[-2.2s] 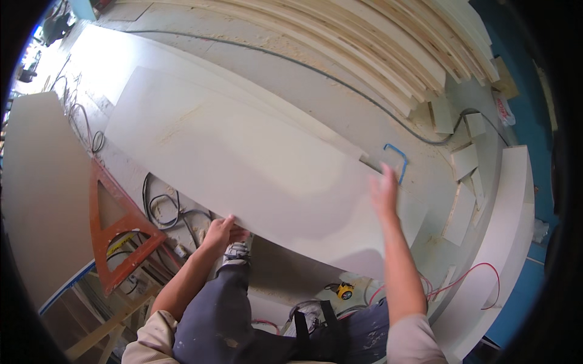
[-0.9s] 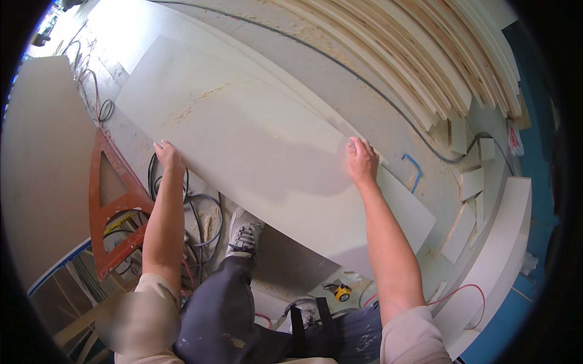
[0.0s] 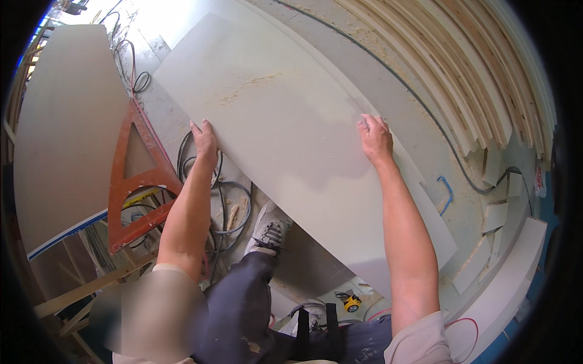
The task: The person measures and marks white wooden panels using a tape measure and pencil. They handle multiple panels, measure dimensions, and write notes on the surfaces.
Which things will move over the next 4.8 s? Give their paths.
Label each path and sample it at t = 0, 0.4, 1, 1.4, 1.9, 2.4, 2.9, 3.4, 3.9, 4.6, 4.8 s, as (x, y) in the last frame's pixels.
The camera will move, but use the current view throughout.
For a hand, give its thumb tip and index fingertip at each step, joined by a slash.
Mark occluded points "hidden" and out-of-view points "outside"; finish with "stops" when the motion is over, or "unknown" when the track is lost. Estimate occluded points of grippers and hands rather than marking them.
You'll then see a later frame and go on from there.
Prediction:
long white wooden panel: (284, 146) (290, 146) (338, 184) (334, 172) (287, 144) (295, 144) (297, 149) (337, 186) (340, 163) (375, 227) (377, 213)
left hand: (205, 121)/(195, 121) (203, 121)/(194, 120) (196, 119)/(199, 117) (201, 118)/(202, 116) (182, 83)/(172, 76) (169, 48)/(167, 55) (168, 46)/(165, 54) (177, 55)/(176, 43) (295, 102)/(298, 84) (425, 223)/(431, 211) (415, 183)/(419, 165)
right hand: (359, 124)/(362, 116) (359, 127)/(362, 118) (431, 263)/(428, 266) (423, 257)/(427, 258) (434, 271)/(433, 272) (434, 288)/(432, 291) (432, 287)/(431, 291) (426, 272)/(426, 274) (391, 303)/(393, 303) (358, 269)/(361, 265) (363, 280)/(367, 277)

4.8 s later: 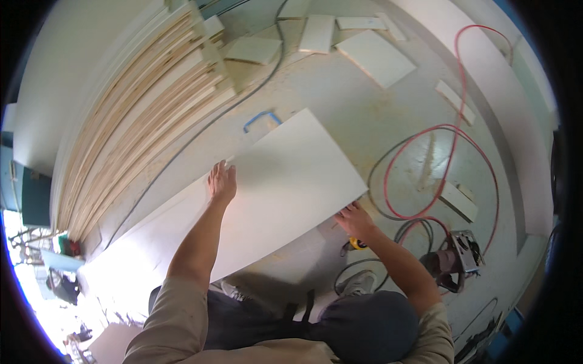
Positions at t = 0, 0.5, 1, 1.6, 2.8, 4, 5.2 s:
yellow tape measure: (357, 242) (358, 239) (364, 241) (403, 243) hidden hidden outside
left hand: (234, 167)/(224, 159) (205, 130)/(239, 133) (200, 170)/(196, 175) (187, 185)/(183, 182) outside outside outside
right hand: (340, 222)/(338, 216) (355, 244)/(362, 232) (362, 247)/(372, 232) (398, 245)/(407, 241) unknown

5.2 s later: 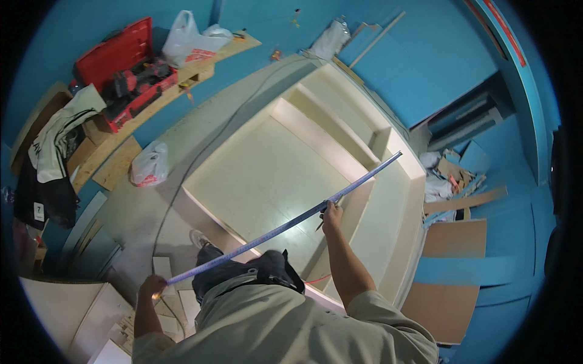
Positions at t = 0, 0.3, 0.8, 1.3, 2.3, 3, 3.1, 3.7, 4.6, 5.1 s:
yellow tape measure: (157, 292) (177, 246) (179, 249) (170, 218) (174, 194) (175, 196) (175, 197) (178, 205) (178, 208) (213, 205)
wooden pencil: (321, 224) (264, 201) hidden hidden (245, 148) (247, 146) (247, 146) (249, 144) (248, 146) (261, 142)
left hand: (167, 285)/(165, 287) (187, 236)/(187, 235) (183, 238)/(183, 245) (177, 217)/(176, 225) (171, 213)/(170, 216) (174, 209)/(173, 211) (175, 208)/(173, 211) (181, 205)/(180, 209) (183, 199)/(183, 205) (213, 192)/(211, 197)
right hand: (326, 201)/(322, 204) (263, 175)/(261, 180) (240, 161)/(240, 168) (257, 139)/(256, 143) (244, 135)/(243, 139) (246, 136)/(247, 139) (247, 136)/(247, 139) (244, 136)/(245, 139) (243, 139)/(242, 140) (259, 149)/(259, 152)

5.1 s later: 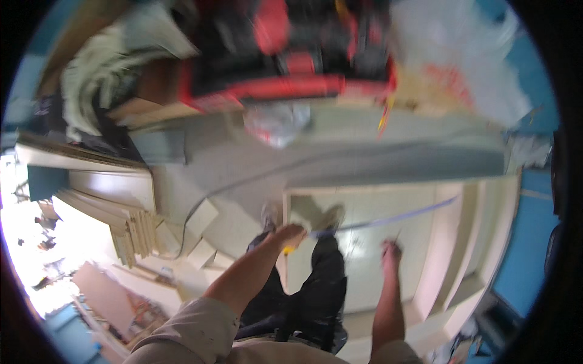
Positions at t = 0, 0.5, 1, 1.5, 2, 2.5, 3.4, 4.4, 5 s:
yellow tape measure: (289, 247) (223, 273) (234, 307) (244, 332) (210, 337) (183, 338) (129, 311) (116, 314) hidden
wooden pencil: (396, 238) (367, 194) (316, 128) (152, 245) (131, 258) (118, 266) hidden (148, 304) (174, 270)
small white offcut board: (201, 253) (201, 253) (201, 253) (201, 253) (201, 253) (201, 253) (201, 253) (201, 253) (227, 240)
left hand: (303, 237)/(297, 236) (224, 267)/(224, 265) (293, 308)/(296, 311) (232, 332)/(238, 328) (266, 335)/(274, 332) (174, 334)/(181, 333) (125, 302)/(128, 301) (122, 316)/(125, 318) (144, 268)/(144, 265)
right hand: (387, 243)/(384, 245) (390, 239)/(389, 241) (312, 135)/(316, 138) (154, 248)/(156, 248) (153, 232)/(156, 231) (114, 265)/(116, 264) (140, 257)/(142, 258) (145, 297)/(149, 299) (220, 248)/(228, 251)

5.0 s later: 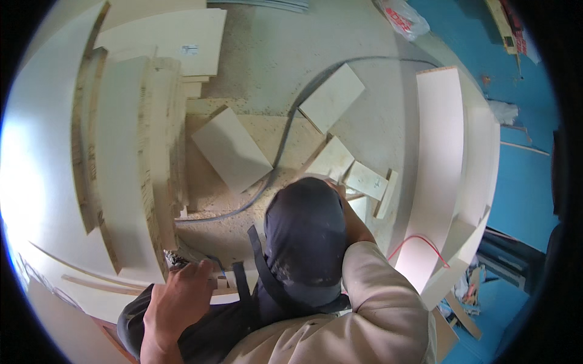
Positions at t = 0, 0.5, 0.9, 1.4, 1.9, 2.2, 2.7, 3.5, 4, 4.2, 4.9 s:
yellow tape measure: hidden hidden hidden (214, 272) (228, 254) (236, 213) (244, 258) (240, 295) (240, 294) (241, 294) (244, 290)
wooden pencil: (380, 212) (350, 149) hidden (36, 208) hidden (37, 80) (27, 93) (15, 112) hidden hidden hidden
small white offcut board: (330, 162) (332, 144) outside (38, 192) stops
left hand: (216, 286)/(209, 274) (223, 294)/(219, 283) (251, 273)/(252, 263) (243, 265)/(241, 258) (251, 262)/(254, 255) (278, 211)/(274, 211) (284, 251)/(282, 251) (274, 287)/(273, 287) (276, 289)/(274, 290) (276, 289)/(275, 289) (278, 283)/(278, 284)
right hand: (318, 179)/(325, 185) (334, 147)/(341, 151) unknown

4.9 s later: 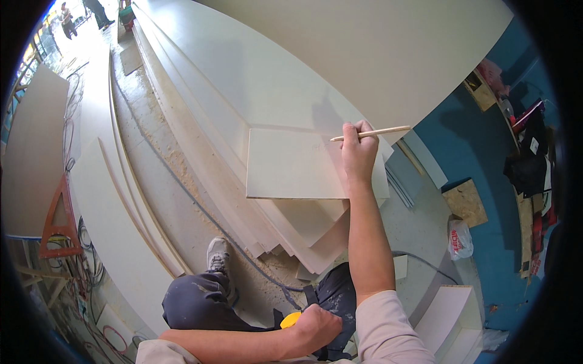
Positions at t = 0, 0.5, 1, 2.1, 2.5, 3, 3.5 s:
yellow tape measure: (292, 321) (292, 319) hidden (197, 293) (190, 205) (269, 81) (278, 86)
wooden pencil: (370, 134) (364, 129) (352, 130) (349, 130) (347, 138) (330, 142) (335, 147)
left hand: (324, 328)/(321, 330) (321, 316)/(319, 315) (298, 276)/(300, 272) (211, 288)/(188, 278) (199, 195)/(197, 196) (277, 85)/(276, 73) (282, 89)/(283, 74)
right hand: (348, 122)/(348, 138) (340, 121)/(341, 142) (345, 120)/(338, 126) (340, 120)/(335, 118) (338, 119)/(332, 125) (325, 124)/(326, 129) (329, 130)/(332, 132)

